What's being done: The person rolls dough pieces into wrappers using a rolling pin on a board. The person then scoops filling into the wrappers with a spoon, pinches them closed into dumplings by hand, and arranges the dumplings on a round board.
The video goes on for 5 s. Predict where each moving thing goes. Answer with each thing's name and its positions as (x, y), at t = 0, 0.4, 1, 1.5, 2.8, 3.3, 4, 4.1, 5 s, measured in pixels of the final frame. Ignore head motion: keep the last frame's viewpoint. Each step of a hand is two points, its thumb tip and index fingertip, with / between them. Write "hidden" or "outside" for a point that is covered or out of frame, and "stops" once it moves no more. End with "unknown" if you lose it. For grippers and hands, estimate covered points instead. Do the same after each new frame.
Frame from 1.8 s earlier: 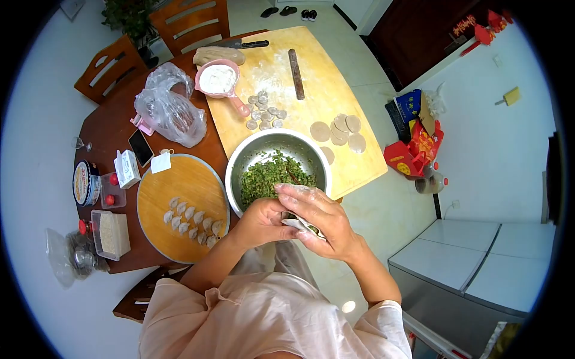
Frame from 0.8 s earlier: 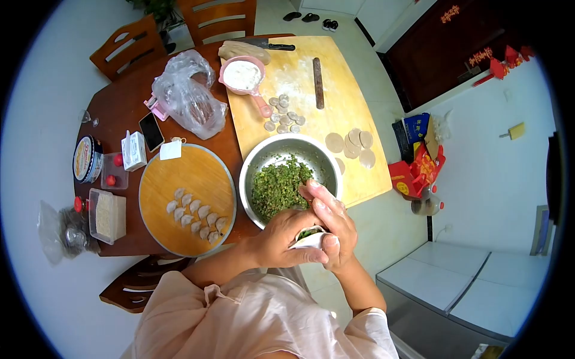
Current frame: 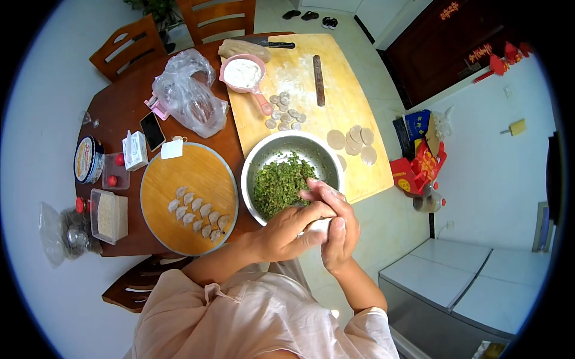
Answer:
dumpling: (320, 228) (282, 227) (236, 225) (207, 222) (220, 208) (227, 205) hidden hidden (224, 209)
dumpling wrapper: (368, 156) (368, 156) (368, 156) (368, 156) (368, 156) (368, 156) (367, 154) (365, 157) (262, 193)
left hand: (328, 236)/(336, 216) (301, 211)/(310, 206) (242, 248)/(239, 243) (198, 217)/(207, 217) (217, 207)/(216, 206) (226, 209)/(223, 208) (252, 186)/(247, 170) (273, 186)/(270, 170) (259, 193)/(270, 180)
right hand: (340, 217)/(322, 188) (310, 203)/(296, 179) (229, 245)/(223, 230) (203, 230)/(209, 199) (258, 222)/(258, 205) (322, 218)/(321, 206) (369, 154)/(376, 149) (367, 158)/(373, 154) (317, 235)/(315, 223)

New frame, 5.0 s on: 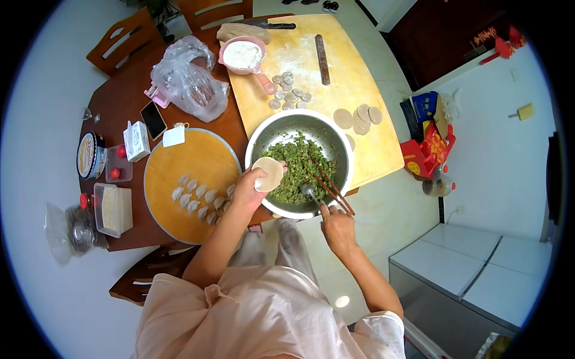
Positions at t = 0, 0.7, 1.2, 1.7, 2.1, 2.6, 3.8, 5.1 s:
dumpling wrapper: (267, 174) (244, 191) (255, 176) (307, 179) (303, 180) (292, 181) (247, 177) (281, 166)
metal spoon: (310, 193) (309, 207) (298, 192) (314, 181) (311, 189) (303, 183) (292, 200) (295, 181)
left hand: (264, 174)/(275, 160) (237, 187)/(242, 179) (244, 170)/(249, 164) (292, 169)/(303, 166) (288, 164)/(301, 165) (275, 164)/(291, 164) (228, 167)/(240, 164) (269, 154)/(277, 154)
right hand: (327, 218)/(324, 206) (313, 219)/(311, 216) (313, 210)/(308, 205) (331, 214)/(331, 203) (325, 221)/(322, 208) (321, 215)/(320, 203) (309, 214)/(304, 208) (312, 213)/(308, 197)

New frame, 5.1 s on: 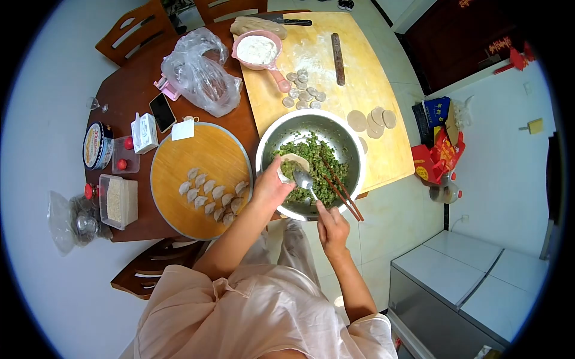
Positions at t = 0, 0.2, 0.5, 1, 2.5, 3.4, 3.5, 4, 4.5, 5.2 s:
dumpling wrapper: (293, 168) (280, 158) (295, 176) (302, 199) (323, 233) (322, 261) (329, 261) (336, 256) (285, 249) (226, 236)
metal spoon: (306, 183) (320, 192) (319, 196) hidden hidden hidden hidden hidden (320, 197) (320, 197)
left hand: (281, 155)/(289, 155) (266, 147)/(276, 144) (277, 163)/(291, 163) (294, 200)/(306, 181) (311, 241)/(324, 215) (335, 273)/(350, 245) (332, 269)/(344, 252) (333, 256)/(339, 250) (290, 261)/(293, 259) (216, 237)/(226, 224)
right hand: (322, 217)/(319, 202) (332, 218)/(331, 204) (328, 214)/(330, 200) (312, 218)/(316, 211) (317, 242)/(310, 199) (337, 249)/(329, 213) (337, 252)/(330, 217) (339, 249)/(333, 215) (288, 260)/(276, 238) (221, 244)/(229, 205)

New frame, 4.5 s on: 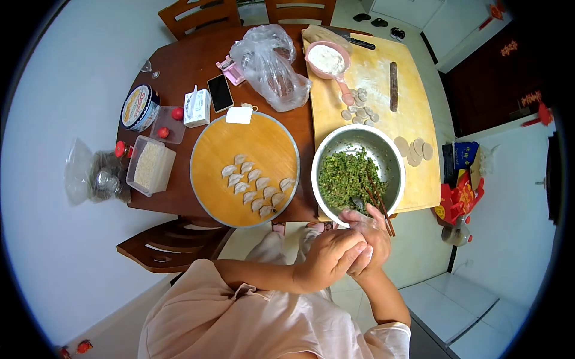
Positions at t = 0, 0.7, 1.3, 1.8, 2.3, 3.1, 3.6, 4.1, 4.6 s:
dumpling wrapper: (363, 233) (307, 215) (316, 213) (315, 203) (297, 176) (281, 172) stops
dumpling wrapper: (427, 152) (427, 152) (427, 152) (427, 152) (427, 152) (427, 152) (428, 150) (423, 147) (364, 167)
left hand: (361, 246)/(361, 246) (304, 212)/(310, 204) (310, 212)/(321, 188) (305, 207)/(315, 179) (291, 176)/(291, 173) (277, 174)/(276, 174) (292, 164)/(291, 159) (362, 168)/(363, 156) (364, 165)/(363, 166)
right hand: (366, 243)/(355, 223) (297, 222)/(311, 187) (313, 215)/(308, 197) (313, 205)/(309, 188) (322, 199)/(325, 184) (434, 176)/(429, 169) (430, 153)/(436, 149) (430, 150)/(432, 152) (395, 192)/(403, 180)

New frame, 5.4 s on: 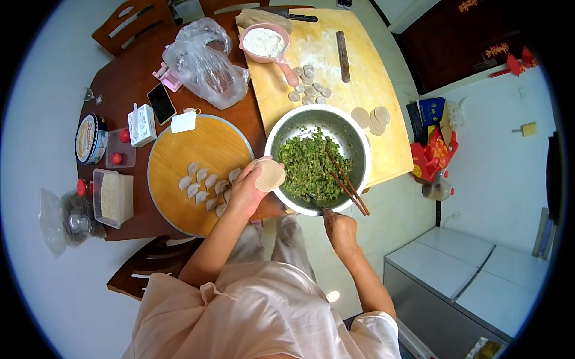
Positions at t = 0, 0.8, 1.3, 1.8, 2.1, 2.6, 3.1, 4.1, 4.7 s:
dumpling wrapper: (269, 175) (317, 173) (323, 172) (313, 165) (318, 169) (312, 173) (301, 170) (318, 215) (334, 223)
metal spoon: (315, 202) (331, 171) (333, 183) (330, 180) (328, 180) (324, 178) (332, 193) (325, 204) (325, 204)
left hand: (260, 164)/(271, 159) (306, 162)/(316, 158) (314, 163)/(326, 160) (303, 156)/(314, 154) (307, 158)/(321, 157) (303, 160)/(315, 158) (290, 162)/(297, 157) (325, 225)/(329, 200) (325, 230)/(336, 208)
right hand: (327, 215)/(328, 216) (348, 204)/(348, 193) (352, 208)/(350, 196) (357, 209)/(356, 198) (353, 203)/(349, 195) (350, 201)/(345, 196) (342, 209)/(342, 199) (329, 211)/(338, 208) (325, 247)/(329, 183)

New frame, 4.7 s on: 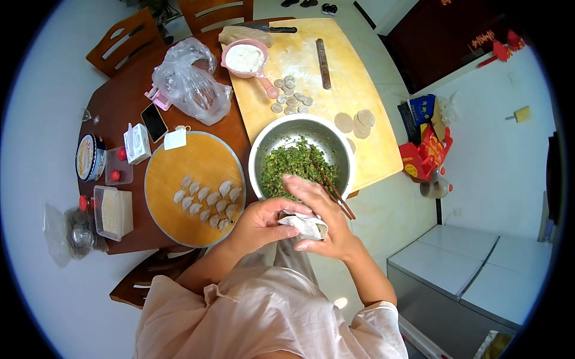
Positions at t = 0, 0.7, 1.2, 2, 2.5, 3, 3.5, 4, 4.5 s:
dumpling wrapper: (304, 225) (319, 227) hidden hidden hidden (241, 205) (260, 209) (270, 205) (275, 211)
left hand: (295, 232)/(305, 210) (330, 247)/(330, 209) (342, 234)/(343, 217) (297, 225)/(303, 219) (261, 230)/(265, 227) (229, 199)/(243, 186) (250, 202)/(261, 178) (260, 209)/(270, 176) (270, 203)/(281, 187)
right hand: (292, 247)/(291, 187) (335, 223)/(314, 194) (343, 223)/(332, 186) (299, 219)/(289, 190) (252, 230)/(251, 211) (238, 212)/(244, 180) (259, 207)/(254, 190) (277, 205)/(266, 189) (272, 209)/(268, 192)

